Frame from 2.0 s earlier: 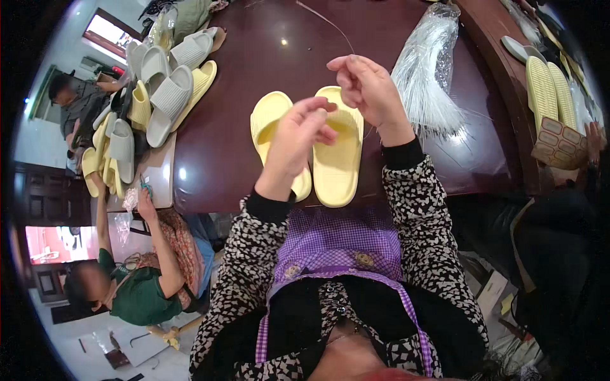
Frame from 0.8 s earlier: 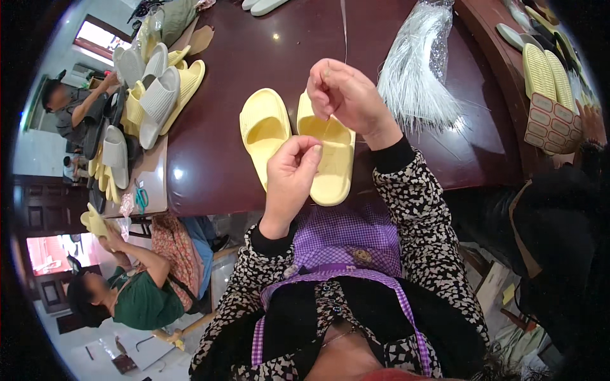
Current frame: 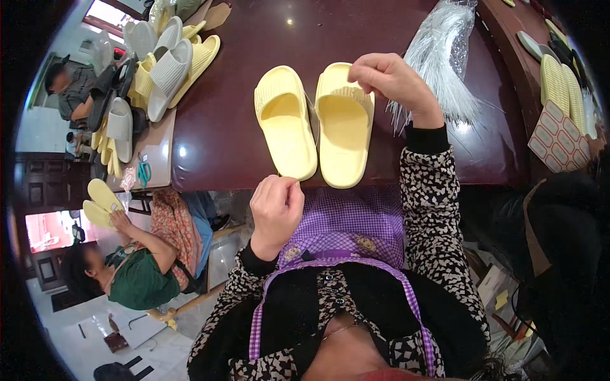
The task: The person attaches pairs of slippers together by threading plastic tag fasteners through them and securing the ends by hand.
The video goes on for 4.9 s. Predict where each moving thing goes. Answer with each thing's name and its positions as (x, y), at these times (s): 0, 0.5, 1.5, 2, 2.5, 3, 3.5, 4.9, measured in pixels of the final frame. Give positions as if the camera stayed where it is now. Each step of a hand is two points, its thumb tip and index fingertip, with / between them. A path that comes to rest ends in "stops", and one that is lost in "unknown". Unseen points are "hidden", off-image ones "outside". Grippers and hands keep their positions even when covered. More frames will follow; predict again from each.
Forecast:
yellow slipper: (286, 123) (286, 123) (286, 123) (286, 123) (273, 114) (277, 114) (279, 113) (290, 137)
clear plastic tag fastener: (313, 112) (294, 147) (320, 124) (328, 113) (322, 110) (321, 96) (320, 95) (284, 60)
left hand: (293, 185)/(293, 184) (272, 170)/(272, 170) (297, 137)/(293, 140) (302, 112)/(299, 113) (304, 110)/(305, 108) (308, 112)/(307, 108) (306, 112)/(305, 108) (270, 70)/(268, 64)
right hand: (354, 69)/(356, 82) (320, 134)/(314, 130) (348, 124)/(351, 120) (377, 65)/(382, 69) (335, 50)/(337, 48) (286, 63)/(286, 63) (291, 59)/(294, 59) (298, 71)/(297, 69)

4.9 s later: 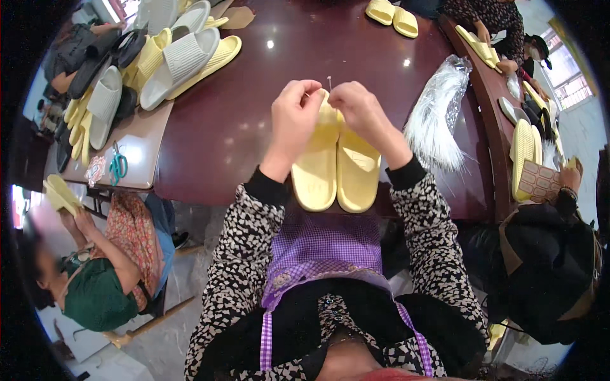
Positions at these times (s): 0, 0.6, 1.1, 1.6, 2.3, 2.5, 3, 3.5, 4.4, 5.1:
clear plastic tag fastener: (329, 88) (342, 100) (344, 103) (345, 101) (345, 102) (344, 102) (345, 105) (346, 105) (346, 101) (336, 98)
left hand: (317, 93)/(316, 87) (334, 91)/(336, 92) (339, 98)/(341, 100) (340, 99)/(342, 101) (341, 101)/(341, 102) (341, 102)/(341, 103) (344, 106)/(345, 109) (344, 106)/(345, 109) (340, 106)/(343, 106) (285, 76)/(287, 74)
right hand: (335, 102)/(335, 99) (354, 106)/(351, 101) (351, 104)/(350, 100) (350, 103)/(350, 101) (351, 103)/(351, 102) (351, 105)/(351, 103) (351, 107)/(351, 107) (354, 107)/(352, 106) (355, 105)/(355, 94) (334, 138)/(345, 135)

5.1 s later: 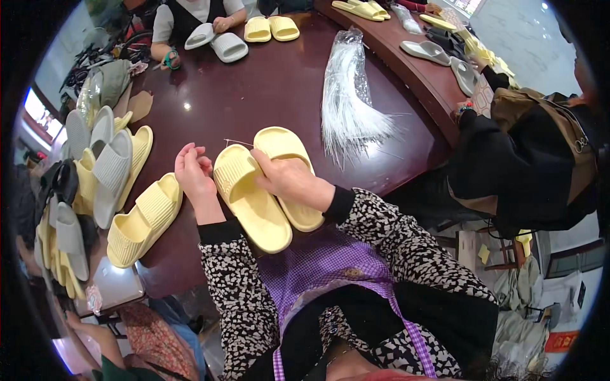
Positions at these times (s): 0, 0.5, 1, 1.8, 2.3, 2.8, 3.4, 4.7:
yellow slipper: (251, 197) (403, 55) stops
yellow slipper: (290, 173) (429, 85) (422, 80) stops
yellow slipper: (133, 235) (133, 235) (133, 235) (185, 210) (225, 197) (212, 217) (232, 221) (240, 183)
yellow slipper: (159, 202) (159, 202) (159, 202) (208, 162) (266, 150) (285, 149) (307, 183) (294, 175)
left hand: (191, 147)/(192, 144) (205, 138)/(205, 133) (132, 240)/(118, 240) (173, 248)/(174, 242) (220, 231)/(219, 222) (190, 250)/(185, 242) (194, 209)/(195, 200) (256, 173)/(258, 157)
right hand: (256, 177)/(265, 168) (427, 54)/(425, 46) (338, 89)/(334, 74) (276, 139)/(271, 136) (286, 128)/(277, 129) (305, 106)/(294, 108) (287, 128)/(282, 134) (305, 112)/(311, 105)

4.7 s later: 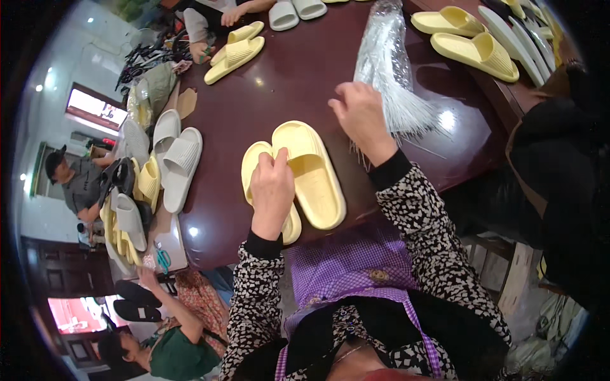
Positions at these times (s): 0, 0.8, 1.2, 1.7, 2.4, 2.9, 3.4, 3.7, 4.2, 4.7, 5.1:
yellow slipper: (259, 181) (267, 194) stops
clear plastic tag fastener: hidden (353, 94) (354, 101) (326, 108) (215, 152) (227, 196) (286, 217) (297, 221) (305, 255) (322, 225) (308, 189)
clear plastic tag fastener: hidden hidden hidden (342, 104) (336, 100) (336, 98) (319, 111) stops
left hand: (283, 167)/(284, 152) (352, 100)/(356, 82) (352, 104)/(350, 101) (306, 114)/(304, 114) (205, 171)/(210, 171) (244, 219)/(240, 218) (289, 223)/(284, 223) (292, 233)/(288, 232) (297, 263)/(293, 261) (313, 237)/(310, 236) (308, 199)/(306, 205)
right hand: (333, 101)/(338, 93) (352, 94)/(353, 103) (357, 90)/(355, 101) (353, 95)/(353, 99) (355, 94)/(354, 96) (354, 92)/(352, 94) (296, 216)/(286, 210) (313, 205)/(308, 200) (332, 199)/(331, 195) (326, 183)/(322, 180) (327, 163)/(304, 153)

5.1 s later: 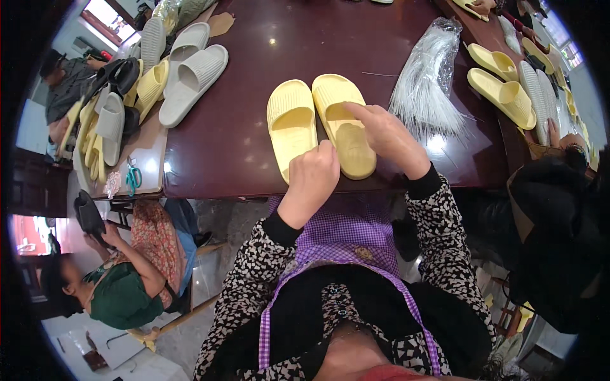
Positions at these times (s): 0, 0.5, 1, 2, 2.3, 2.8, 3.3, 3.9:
yellow slipper: (293, 130) (293, 130) (293, 130) (295, 126) (297, 125) (299, 124) (299, 122) (304, 139)
clear plastic tag fastener: (337, 140) (336, 145) (333, 137) (334, 110) (320, 96) (283, 77) (282, 79) (291, 72)
left hand: (333, 150)/(329, 155) (328, 158)/(322, 164) (325, 149)/(321, 155) (327, 131)/(325, 131) (326, 130)/(324, 129) (327, 129)/(326, 127) (328, 129)/(327, 125) (278, 83)/(277, 73)
right hand: (364, 123)/(349, 105) (371, 123)/(362, 118) (371, 92)/(364, 90) (338, 67)/(341, 65) (302, 66)/(303, 63) (290, 80)/(290, 78) (289, 84)/(292, 82) (297, 74)/(296, 73)

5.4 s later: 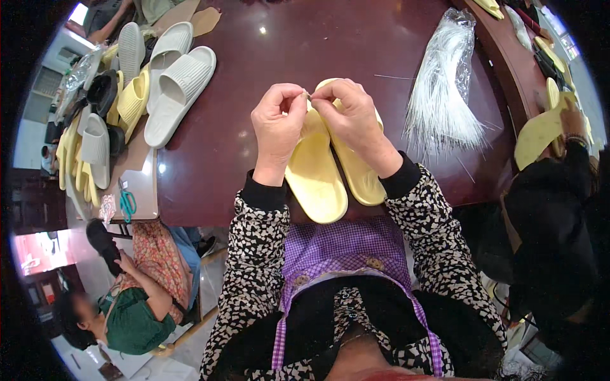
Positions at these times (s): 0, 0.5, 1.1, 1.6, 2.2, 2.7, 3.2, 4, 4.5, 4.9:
yellow slipper: (314, 170) (314, 170) (314, 170) (314, 170) (314, 170) (295, 146) (413, 62) (493, 50) stops
yellow slipper: (358, 160) (358, 160) (358, 160) (358, 160) (346, 150) (338, 123) (462, 63) (525, 83) stops
clear plastic tag fastener: (309, 96) (310, 96) (313, 99) (316, 103) (291, 82) (278, 81) hidden hidden hidden hidden
nested pair of black slippers: hidden hidden (174, 173) (174, 173) (174, 173) (174, 173) (163, 176) (322, 168) (334, 165) (319, 145)
left hand: (303, 95)/(302, 94) (304, 97)/(303, 96) (306, 99)/(308, 98) (311, 104)/(312, 104) (265, 123)/(259, 110) (188, 180)/(165, 174) (182, 195)/(156, 189) (274, 232)/(273, 196) (285, 228)/(279, 189) (258, 209)/(247, 185)
right hand: (318, 101)/(319, 97) (320, 101)/(321, 98) (323, 101)/(324, 99) (324, 103)/(326, 102) (340, 91)/(336, 82) (314, 127)/(313, 96) (442, 49)/(444, 31) (362, 79)/(347, 78) (379, 84)/(365, 90) (391, 86)/(375, 87)

